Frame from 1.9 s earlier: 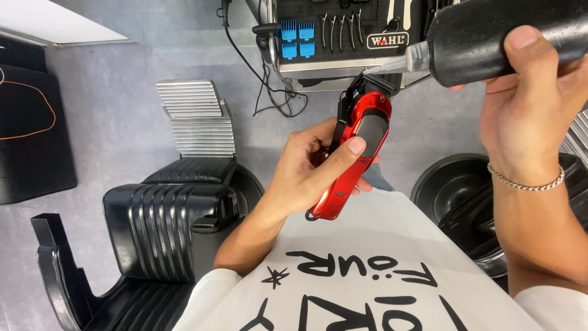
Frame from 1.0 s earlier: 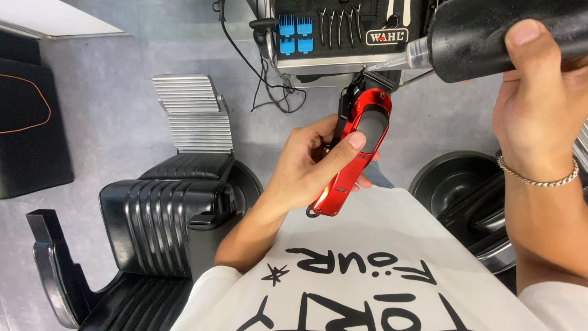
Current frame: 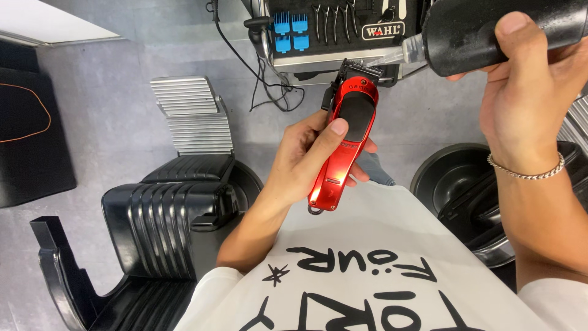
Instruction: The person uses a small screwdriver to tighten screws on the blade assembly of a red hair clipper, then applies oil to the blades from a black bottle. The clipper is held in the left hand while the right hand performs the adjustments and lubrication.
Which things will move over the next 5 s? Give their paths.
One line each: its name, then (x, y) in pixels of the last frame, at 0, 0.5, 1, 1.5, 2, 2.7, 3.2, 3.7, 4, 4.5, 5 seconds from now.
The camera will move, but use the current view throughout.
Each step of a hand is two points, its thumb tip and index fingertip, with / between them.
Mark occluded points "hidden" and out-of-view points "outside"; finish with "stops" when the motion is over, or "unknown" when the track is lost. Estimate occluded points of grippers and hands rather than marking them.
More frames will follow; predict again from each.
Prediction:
red hair clipper: (344, 137) (340, 134) (341, 133) (346, 131) (354, 132) (349, 130) (337, 123) (336, 124) (346, 114) (339, 104) (338, 117)
black oil bottle with clear nozzle: (494, 31) (487, 37) (497, 39) (486, 33) (478, 36) (475, 34) (481, 44) (478, 47) (464, 42) (458, 52) (436, 43)
left hand: (336, 126)/(357, 132) (329, 117)/(359, 114) (331, 116)/(358, 115) (357, 127)/(361, 123) (371, 133)/(366, 129) (359, 127)/(360, 125) (322, 104)/(358, 104) (320, 106)/(354, 110) (353, 111)/(353, 104) (358, 112)/(333, 79) (356, 132)/(329, 98)
right hand: (508, 33)/(502, 35) (515, 36)/(485, 40) (514, 43)/(510, 30) (515, 30)/(489, 38) (495, 36)/(477, 40) (507, 28)/(481, 34) (501, 43)/(475, 49) (492, 47)/(473, 51) (497, 35)/(463, 42) (491, 46)/(459, 46) (467, 29)/(446, 36)

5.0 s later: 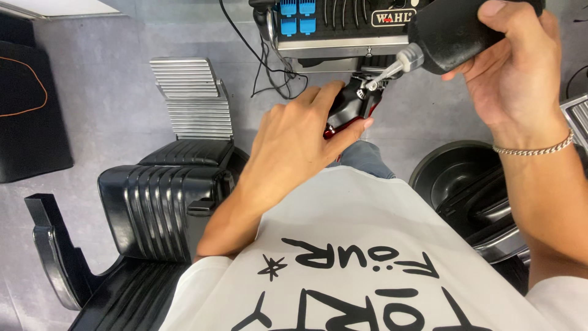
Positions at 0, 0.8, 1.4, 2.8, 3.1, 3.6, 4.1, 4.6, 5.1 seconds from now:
red hair clipper: (349, 109) (350, 116) (345, 109) (288, 67) (325, 84) (361, 99) (356, 95) (351, 95) (349, 96)
black oil bottle with clear nozzle: (464, 29) (438, 29) (489, 5) outside outside hidden hidden hidden hidden
left hand: (368, 125)/(340, 88) (364, 137)/(331, 114) (358, 122)/(338, 99) (301, 72)/(293, 70) (326, 72)/(317, 70) (339, 92)/(333, 93) (353, 87)/(345, 91) (345, 82)/(337, 91) (341, 74)/(336, 98)
right hand: (496, 16)/(472, 23) (467, 15)/(465, 22) (522, 2)/outside (299, 5)/outside (340, 71)/(319, 74) (345, 105)/(350, 101) (339, 113)/(346, 96) (335, 114)/(337, 97) (333, 117)/(341, 93)

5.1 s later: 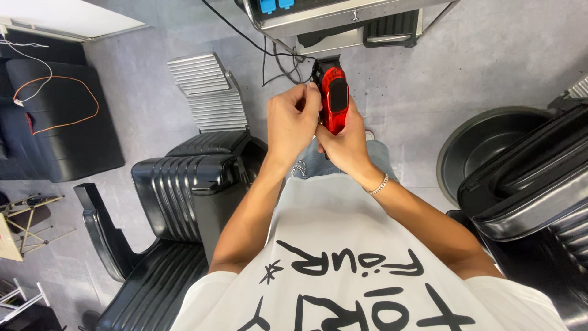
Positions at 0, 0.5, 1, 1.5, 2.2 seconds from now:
red hair clipper: (332, 101) (343, 99) (342, 99) (343, 102) (361, 100)
left hand: (314, 84)/(314, 107) (325, 91)/(316, 100) (327, 83)/(328, 106) (323, 94)/(315, 104) (327, 99)/(332, 106)
right hand: (315, 124)/(322, 99) (325, 122)/(330, 100) (325, 123)/(333, 95) (327, 126)/(331, 101) (352, 129)/(369, 86)

